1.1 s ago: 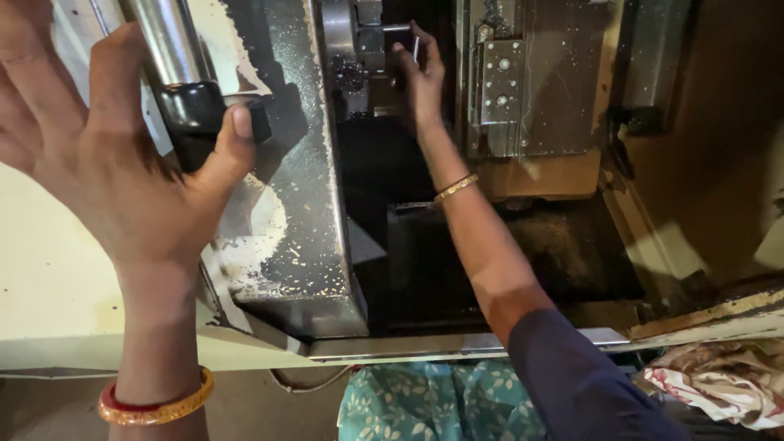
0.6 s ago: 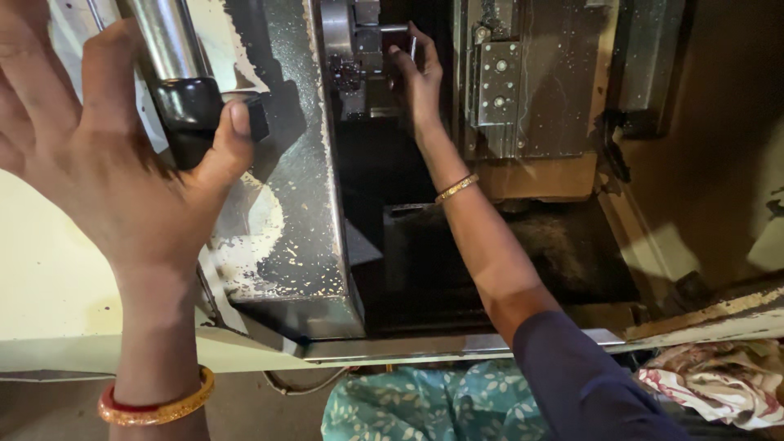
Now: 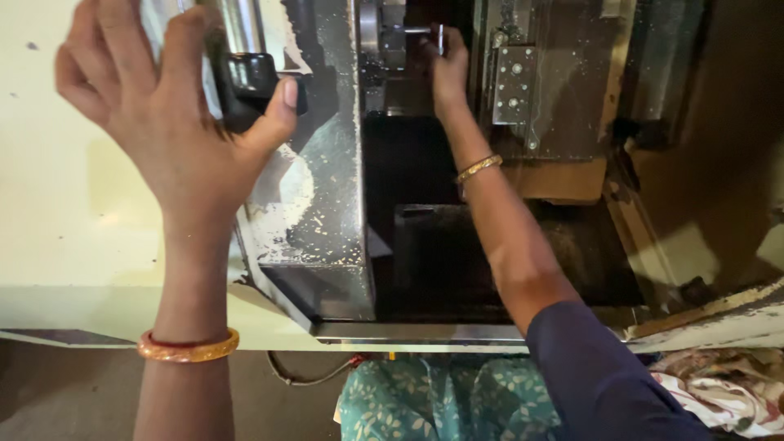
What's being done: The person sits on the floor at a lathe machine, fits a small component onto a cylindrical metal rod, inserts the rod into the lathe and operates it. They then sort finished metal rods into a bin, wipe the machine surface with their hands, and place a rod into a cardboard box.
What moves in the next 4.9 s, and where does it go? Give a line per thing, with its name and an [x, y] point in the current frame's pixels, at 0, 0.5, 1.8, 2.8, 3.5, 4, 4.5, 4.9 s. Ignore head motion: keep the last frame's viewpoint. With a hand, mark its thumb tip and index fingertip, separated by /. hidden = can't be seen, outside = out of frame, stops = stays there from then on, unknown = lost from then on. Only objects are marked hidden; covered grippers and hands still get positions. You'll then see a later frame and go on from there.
sliding lathe door with handle: [300, 153] [300, 153] [263, 160] [484, 144] [607, 167] [626, 226] stops
short shiny metal rod: [441, 40] [447, 36] outside outside outside outside outside hidden
left hand: [280, 106]/[213, 37] [283, 97]/[210, 46] [257, 65]/[272, 72] [610, 143]/[573, 58] outside [768, 229]/outside [711, 224]/[760, 165] [699, 226]/[749, 170]
right hand: [418, 24]/[424, 5] [412, 17]/[417, 28] outside outside outside outside outside outside

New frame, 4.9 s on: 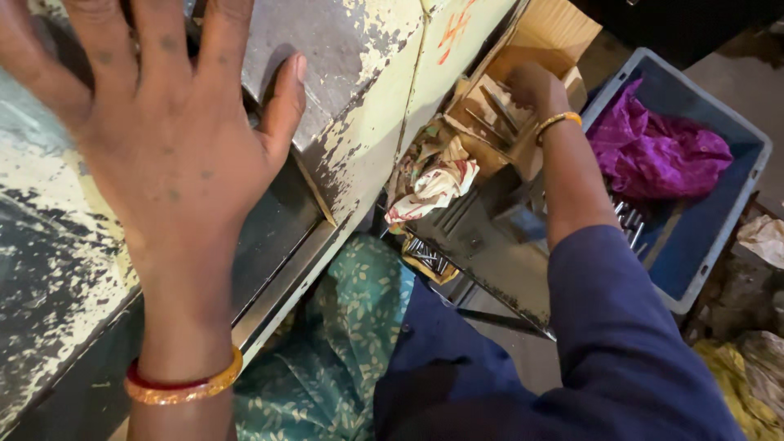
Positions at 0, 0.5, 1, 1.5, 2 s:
left hand: [239, 108]/[196, 9] [233, 115]/[188, 25] [232, 116]/[183, 37] [274, 72]/outside [289, 22]/outside
right hand: [508, 100]/[501, 94] [512, 108]/[503, 91] [492, 123]/[488, 109] [485, 125]/[473, 121] [416, 144]/[405, 127]

